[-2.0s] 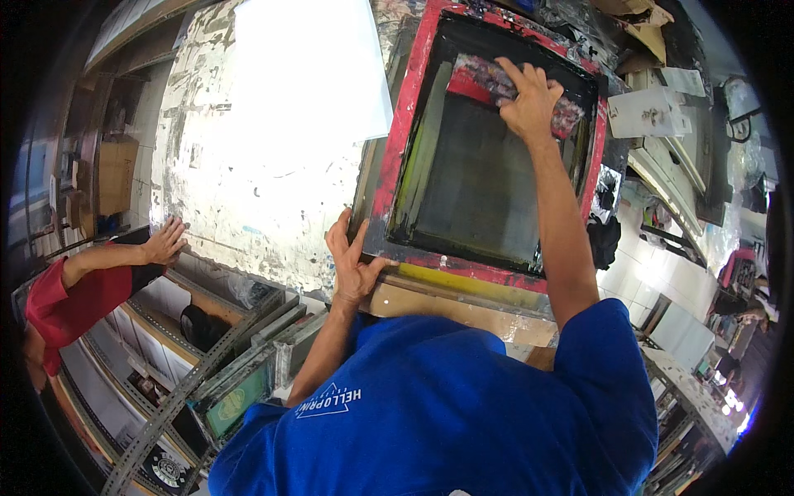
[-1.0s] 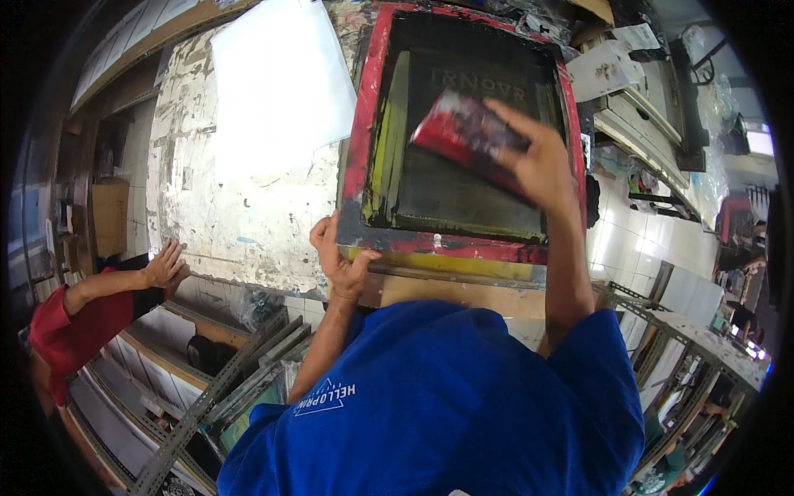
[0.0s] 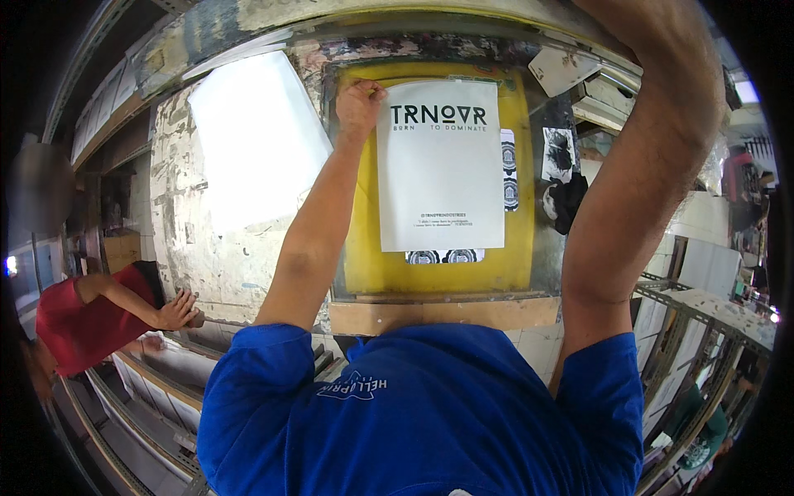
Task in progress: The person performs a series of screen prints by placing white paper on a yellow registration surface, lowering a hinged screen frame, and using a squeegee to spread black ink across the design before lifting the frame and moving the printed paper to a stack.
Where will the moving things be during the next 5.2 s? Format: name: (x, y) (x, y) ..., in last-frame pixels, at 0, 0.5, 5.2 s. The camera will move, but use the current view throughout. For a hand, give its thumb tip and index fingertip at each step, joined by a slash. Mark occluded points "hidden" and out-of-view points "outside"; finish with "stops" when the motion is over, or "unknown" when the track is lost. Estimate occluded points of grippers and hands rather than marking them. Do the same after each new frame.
red hinged screen printing frame: (416, 15) (401, 5) (413, 99)
white paper sheet: (442, 167) (374, 155) hidden
left hand: (380, 92)/(376, 87) (277, 129)/(277, 129) (441, 195)/(396, 139)

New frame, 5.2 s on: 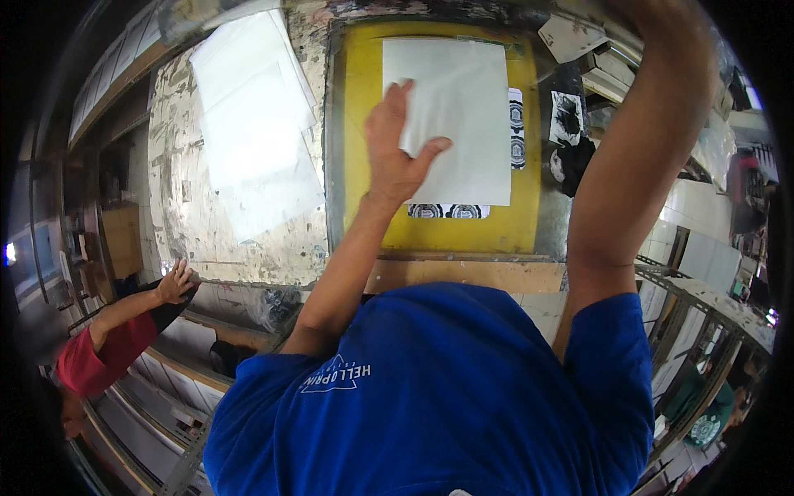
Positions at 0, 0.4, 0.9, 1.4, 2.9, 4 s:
red hinged screen printing frame: (434, 6) (442, 111) (445, 107) (441, 104) (487, 31) outside
ink-stained red squeegee: hidden (465, 165) (458, 171) (454, 50) (542, 15) hidden
white paper sheet: (449, 120) (449, 120) (449, 120) (449, 120) (449, 120) (418, 112)
left hand: (451, 144)/(407, 85) (372, 221)/(314, 169) (380, 233)/(348, 197) (381, 237)/(347, 202) (284, 95)/(238, 80) (307, 68)/(307, 69)
right hand: outside (476, 176)/(454, 123) (450, 181)/(431, 142) (450, 57)/(431, 21) (477, 32)/outside unknown

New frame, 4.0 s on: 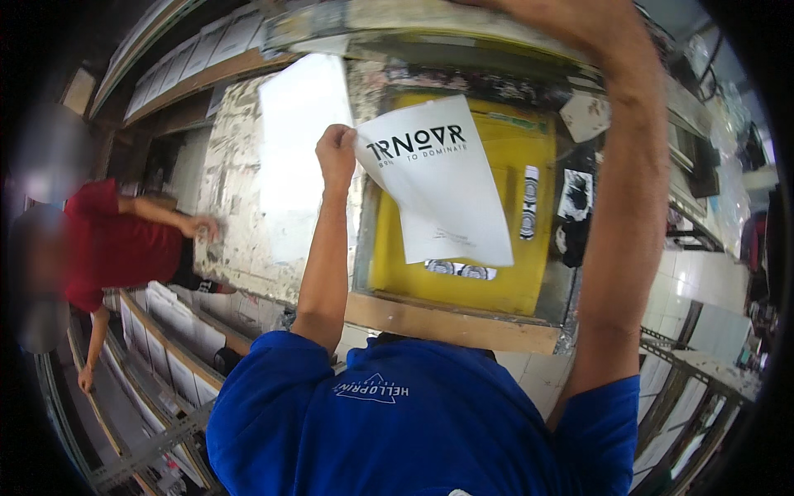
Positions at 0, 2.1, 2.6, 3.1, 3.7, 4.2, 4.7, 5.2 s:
red hinged screen printing frame: (459, 25) hidden hidden hidden (461, 179) stops
ink-stained red squeegee: hidden hidden hidden hidden (461, 247) (472, 206) (476, 104) (480, 88)
white paper sheet: (437, 184) (193, 320) (193, 320) (193, 320) (193, 320) hidden hidden hidden
left hand: (350, 132)/(350, 133) (497, 255)/(512, 231) (501, 260)/(514, 235) (443, 202)/(421, 157) (397, 284)/(363, 240) (397, 284)/(370, 248) (400, 289)/(370, 251) (400, 292)/(368, 254)

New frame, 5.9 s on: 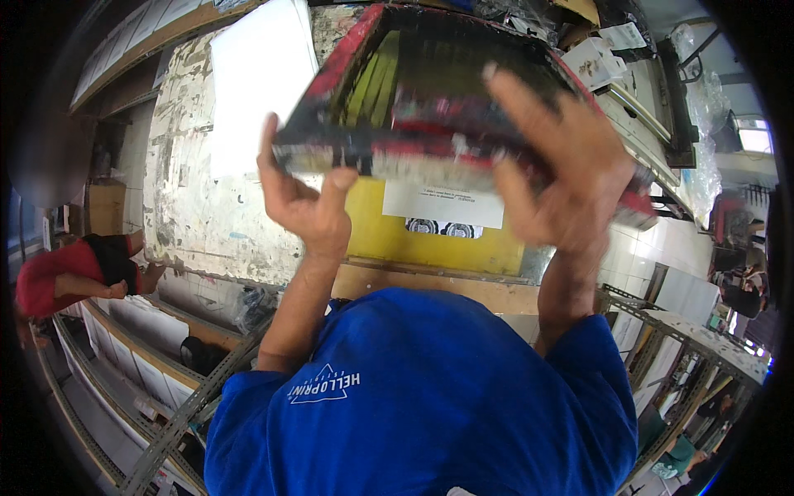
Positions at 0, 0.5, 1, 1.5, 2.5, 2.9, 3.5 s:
red hinged screen printing frame: (462, 93) outside outside outside outside (523, 5) (502, 8)
ink-stained red squeegee: (490, 122) (508, 50) outside outside outside hidden hidden
white paper sheet: (443, 202) (451, 142) (459, 134) (305, 133) (124, 243) stops
white paper sheet: hidden hidden hidden hidden (348, 96) (434, 128) (448, 143)
left hand: (357, 164)/(271, 120) (399, 58)/(390, 43) (396, 64)/(393, 63) (216, 149)/(216, 147) (382, 143)/(380, 126) (469, 194)/(481, 173) (481, 219)/(495, 198)
right hand: (520, 157)/(500, 82) outside outside outside outside outside outside

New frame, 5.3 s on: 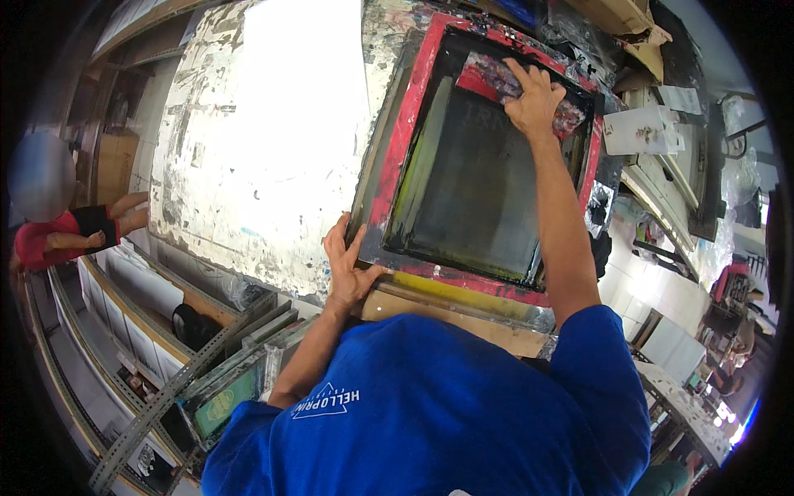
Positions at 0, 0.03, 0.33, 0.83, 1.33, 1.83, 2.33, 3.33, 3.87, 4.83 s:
red hinged screen printing frame: (488, 159) (488, 157) (484, 159) (491, 161) (542, 184) (660, 101) (646, 79) (551, 28) (563, 21) (630, 113)
ink-stained red squeegee: (519, 95) (521, 92) (528, 65) (514, 166) (556, 243) (746, 169) (748, 160) (690, 53) (686, 48) hidden
white paper sheet: hidden hidden hidden hidden (479, 295) (479, 295) (519, 191) (263, 179) (245, 185) (245, 185)
white paper sheet: hidden hidden hidden hidden hidden hidden hidden hidden (294, 68) (478, 158)
left hand: (391, 269)/(366, 225) (391, 269)/(366, 225) (392, 271)/(367, 224) (390, 268)/(357, 224) (393, 219)/(301, 159) (449, 74)/(444, 54) (451, 73)/(448, 70) (177, 196)/(164, 204) (352, 93)/(343, 88) (486, 213)/(501, 181)
right hand: (511, 99)/(506, 60) (510, 94)/(506, 55) (515, 68)/(509, 38) (505, 170)/(489, 139) (533, 278)/(569, 218) unknown

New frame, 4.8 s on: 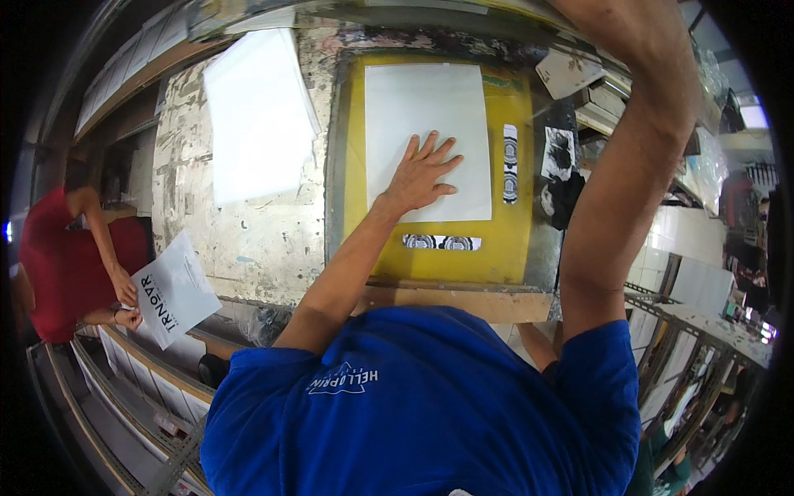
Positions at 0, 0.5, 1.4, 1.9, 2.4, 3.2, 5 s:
red hinged screen printing frame: (422, 15) (434, 25) (430, 139) (442, 143) (437, 140) (438, 140) hidden
ink-stained red squeegee: hidden hidden (456, 186) (450, 221) (452, 113) (455, 81) hidden
white paper sheet: (427, 141) (442, 154) (416, 245) hidden hidden hidden (442, 156)
left hand: (454, 192)/(459, 159) (466, 211)/(476, 177) (358, 230)/(284, 175) (374, 258)/(342, 222) (373, 262)/(344, 228) (378, 266)/(341, 230) (387, 74)/(386, 72)
right hand: outside outside (471, 206)/(453, 161) (442, 230)/(422, 194) (447, 120)/(429, 85) (443, 85)/(423, 65) unknown

